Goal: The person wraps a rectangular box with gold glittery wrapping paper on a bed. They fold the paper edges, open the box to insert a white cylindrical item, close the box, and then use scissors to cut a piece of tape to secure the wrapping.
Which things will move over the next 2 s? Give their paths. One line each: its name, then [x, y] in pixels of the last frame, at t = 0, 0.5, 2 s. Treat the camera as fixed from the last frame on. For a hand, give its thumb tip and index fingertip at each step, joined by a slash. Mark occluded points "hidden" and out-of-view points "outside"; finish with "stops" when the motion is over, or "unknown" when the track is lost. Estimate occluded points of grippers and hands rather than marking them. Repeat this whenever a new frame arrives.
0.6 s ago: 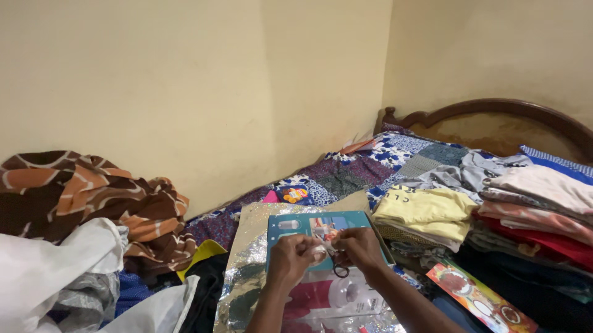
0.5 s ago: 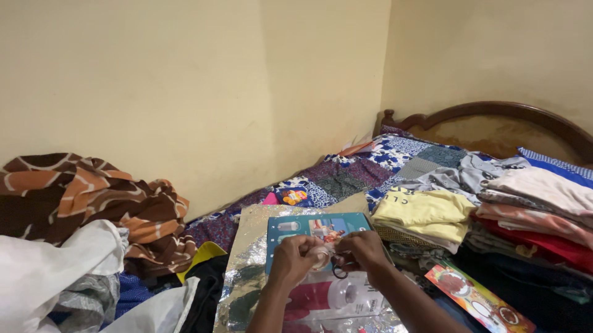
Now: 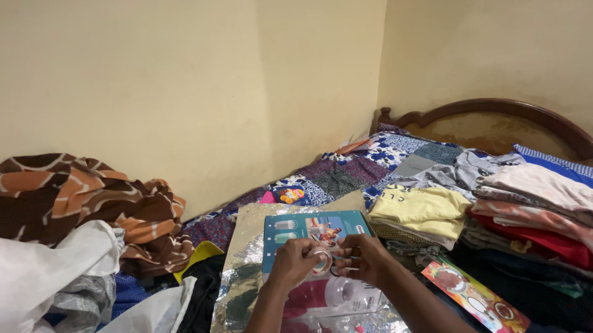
roll of clear tape: [320, 261] [303, 261] hidden
left hand: [323, 258]/[320, 248] [309, 258]/[306, 252] [284, 244]/[284, 243]
right hand: [344, 244]/[341, 245] [339, 264]/[345, 266] [332, 262]/[344, 277]

